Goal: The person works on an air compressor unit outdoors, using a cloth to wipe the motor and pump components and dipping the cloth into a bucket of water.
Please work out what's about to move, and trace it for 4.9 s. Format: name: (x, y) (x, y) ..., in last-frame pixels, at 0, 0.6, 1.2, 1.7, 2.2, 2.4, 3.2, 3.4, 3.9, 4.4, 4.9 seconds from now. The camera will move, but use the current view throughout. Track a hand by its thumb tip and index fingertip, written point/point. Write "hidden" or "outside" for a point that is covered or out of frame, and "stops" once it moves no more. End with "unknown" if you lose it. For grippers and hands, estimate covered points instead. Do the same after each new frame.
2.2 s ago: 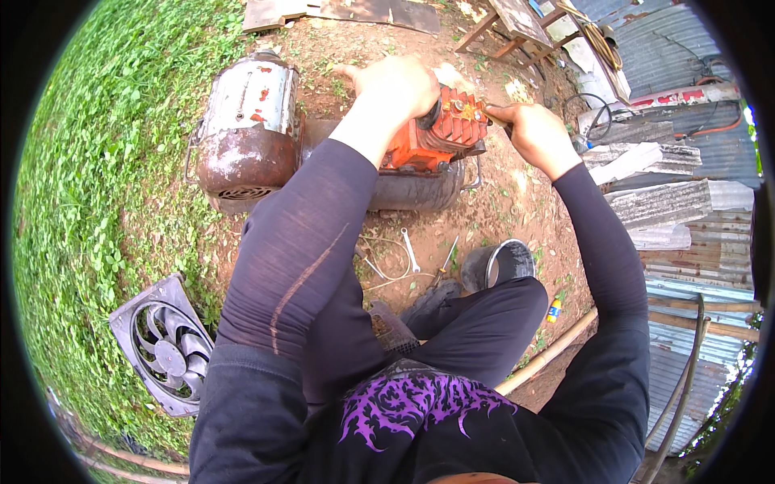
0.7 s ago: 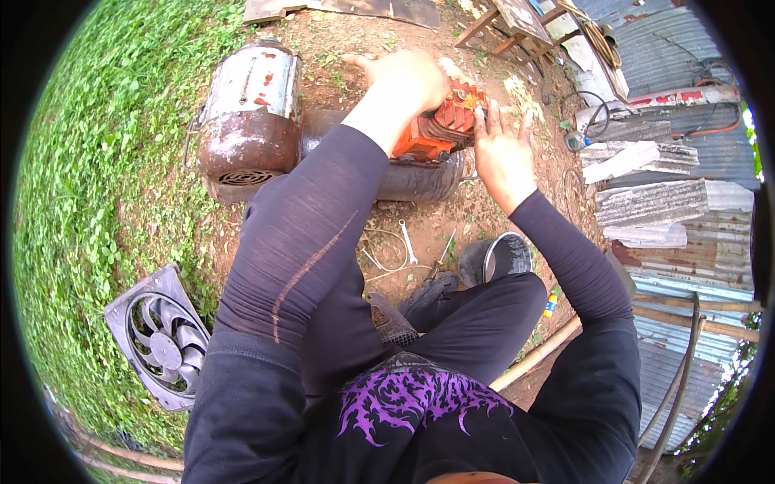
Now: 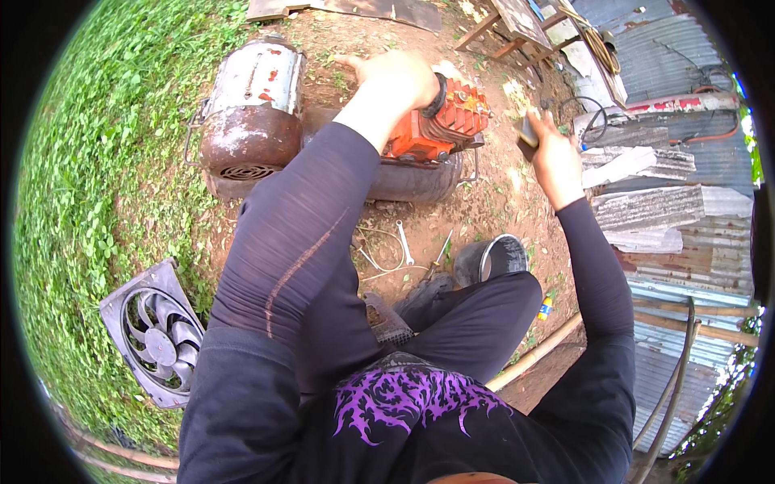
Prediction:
small brown cloth: (528, 137) (510, 118) (496, 106) (478, 76) (473, 89) (441, 78) (467, 60) (469, 86) (519, 124) (494, 277) (499, 274)
left hand: (424, 77)/(407, 77) (395, 65)/(384, 66) (397, 70)/(387, 67) (394, 69)/(385, 70) (390, 73)/(380, 77) (395, 73)/(384, 73) (398, 78)/(386, 77) (390, 72)/(379, 79) (452, 76)/(439, 70) (456, 103)/(435, 72) (454, 103)/(438, 71)
right hand: (534, 135)/(528, 114) (521, 123)/(517, 110) (496, 114)/(490, 99) (448, 98)/(447, 80) (457, 128)/(448, 98) (457, 94)/(447, 88) (474, 86)/(462, 75) (449, 110)/(442, 87) (536, 112)/(533, 107) (501, 273)/(499, 277) (456, 275)/(457, 279)

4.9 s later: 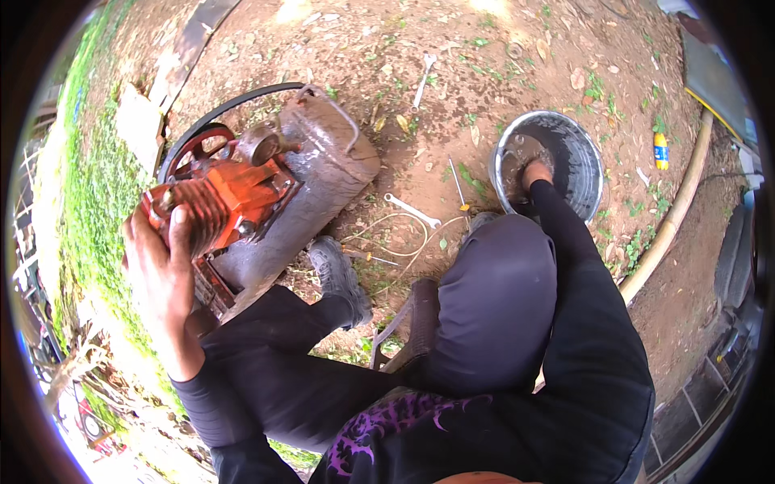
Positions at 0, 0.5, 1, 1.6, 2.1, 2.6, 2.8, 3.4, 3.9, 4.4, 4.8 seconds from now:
small brown cloth: (563, 166) (564, 163) (147, 173) (141, 199) (148, 184) (154, 165) (211, 94) (183, 157) (181, 192) (228, 304) (241, 308)
left hand: (173, 209)/(147, 198) (153, 199)/(153, 186) (148, 213)/(153, 191) (142, 235)/(143, 207) (126, 253)/(127, 232) (122, 263)/(119, 241) (125, 253)/(123, 230) (142, 269)/(144, 243) (146, 276)/(144, 250) (225, 329)/(188, 304) (249, 320)/(245, 309)
right hand: (527, 174)/(533, 177) (561, 169)/(558, 160) (164, 170)/(146, 154) (169, 219)/(154, 208) (167, 200)/(152, 189) (145, 177)/(157, 148) (179, 95)/(201, 60) (168, 165)/(184, 138) (204, 218)/(190, 196) (225, 304)/(219, 286) (256, 319)/(232, 297)

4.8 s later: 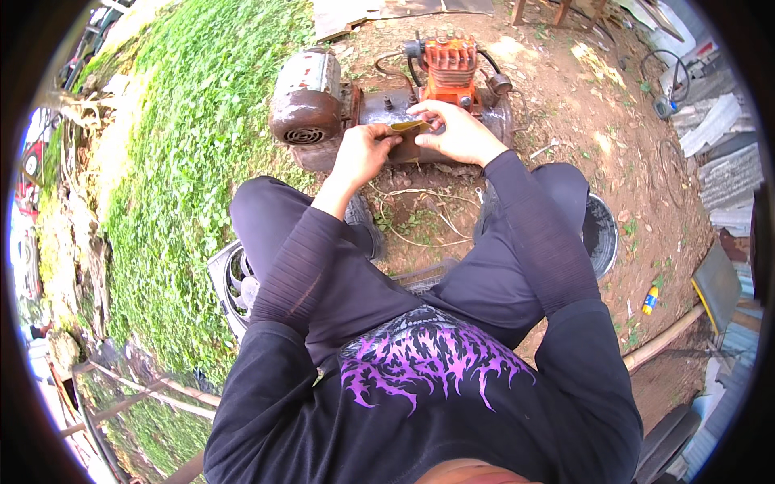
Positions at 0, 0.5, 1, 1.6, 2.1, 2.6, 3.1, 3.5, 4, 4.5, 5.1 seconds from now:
small brown cloth: (408, 128) (405, 149) (404, 151) (393, 141) (398, 143) (395, 145) (395, 142) (407, 146) (404, 140) (401, 131) (402, 140)
left hand: (399, 141)/(396, 136) (387, 157)/(385, 156) (386, 169)/(385, 162) (366, 145)/(368, 144) (371, 144)/(374, 144) (374, 153)/(373, 153) (379, 152)/(379, 152) (385, 145)/(379, 147) (393, 143)/(390, 139) (382, 132)/(377, 136) (385, 150)/(375, 156)
right hand: (419, 140)/(415, 117) (418, 140)/(426, 131) (415, 143)/(422, 138) (416, 141)/(421, 129) (415, 141)/(417, 132) (408, 132)/(411, 134) (406, 140)/(407, 135) (432, 143)/(429, 136) (410, 140)/(414, 138) (423, 126)/(427, 124) (428, 130)/(426, 128)

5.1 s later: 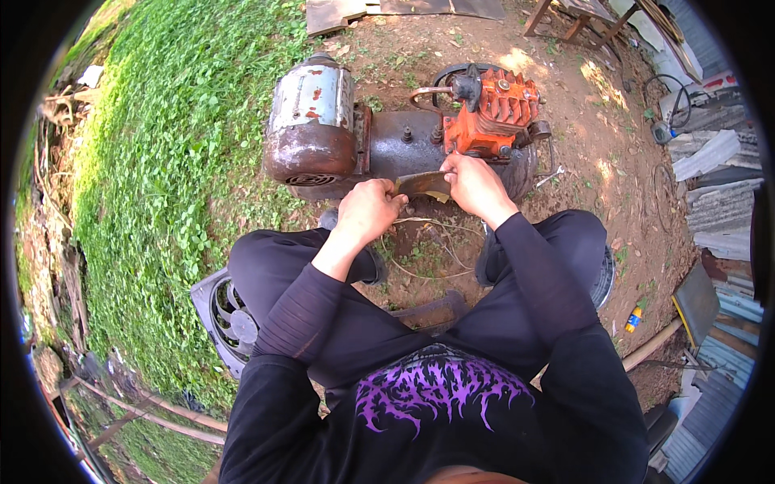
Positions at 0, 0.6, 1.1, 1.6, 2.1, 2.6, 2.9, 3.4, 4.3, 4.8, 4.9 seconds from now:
small brown cloth: (423, 185) (424, 177) (357, 108) (353, 122) (356, 107) (362, 97) (352, 128) (360, 98) (358, 146) stops
left hand: (405, 198)/(390, 201) (409, 187)/(400, 188) (270, 82)/(273, 75) (280, 87)/(285, 86) (279, 87)/(281, 87) (275, 92)/(276, 89) (274, 93)/(277, 92) (275, 86)/(278, 86) (271, 91)/(273, 87) stops
right hand: (453, 175)/(450, 171) (425, 185)/(431, 161) (371, 117)/(373, 115) (356, 143)/(357, 139) (360, 123)/(358, 110) (373, 108)/(377, 95) (357, 154)/(355, 147) (354, 116)/(354, 111) (352, 154)/(350, 144) (356, 152)/(357, 147) (356, 151)/(356, 147)

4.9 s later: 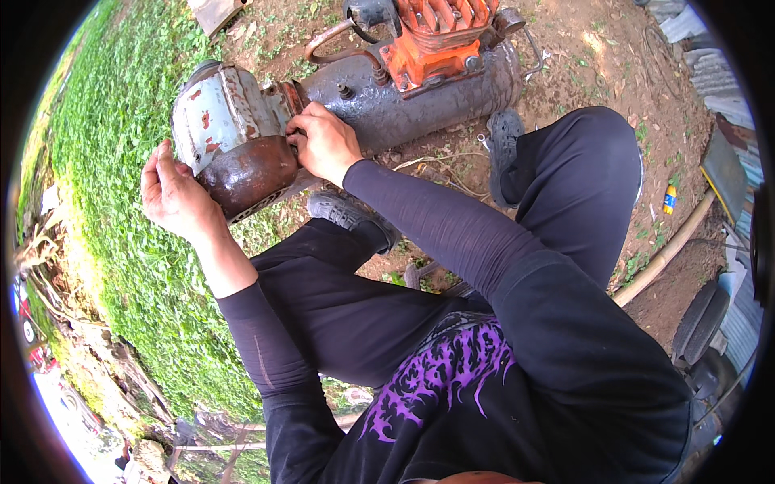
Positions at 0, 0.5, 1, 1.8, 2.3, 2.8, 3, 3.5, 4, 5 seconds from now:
small brown cloth: (294, 133) (294, 135) (294, 135) (277, 100) (279, 95) (283, 81) (276, 83) (278, 74) (346, 126) (434, 135)
left hand: (161, 149)/(164, 141) (162, 146)/(164, 139) (163, 144)/(167, 142) (168, 140)/(169, 134) (168, 137)/(174, 135) (170, 139)/(172, 133) (168, 137)/(174, 134) (165, 138)/(172, 138) (173, 132)/(180, 132) (410, 147)/(400, 145)
right hand: (296, 137)/(295, 132) (296, 140)/(293, 134) (296, 140)/(293, 131) (292, 112)/(277, 101) (288, 86)/(272, 79) (302, 83)/(291, 79) (286, 98)/(275, 92) (298, 77)/(286, 69) (371, 126)/(349, 119) (445, 129)/(436, 118)

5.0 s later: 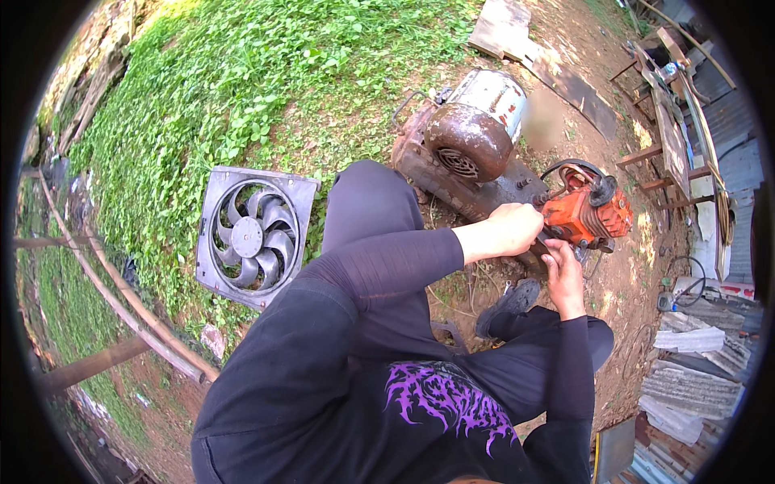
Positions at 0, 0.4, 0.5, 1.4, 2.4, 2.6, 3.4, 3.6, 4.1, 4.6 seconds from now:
small brown cloth: (541, 250) (541, 250) (541, 248) (515, 230) (521, 227) (524, 225) (536, 220) (531, 104) (459, 95) (483, 79)
left hand: (529, 243)/(523, 236) (527, 237)/(516, 234) (523, 238)/(515, 230) (499, 217)/(495, 215) (517, 231)/(510, 225) (516, 229)/(510, 221) (538, 206)/(535, 200) (509, 95)/(521, 79) (459, 98)/(459, 93) (481, 91)/(482, 86)
right hand: (547, 254)/(549, 245) (553, 256)/(551, 250) (555, 255)/(554, 250) (536, 239)/(537, 236) (532, 234)/(532, 229) (533, 233)/(533, 228) (555, 219)/(553, 213) (561, 223)/(560, 212) (552, 235)/(550, 224) (541, 234)/(536, 225)

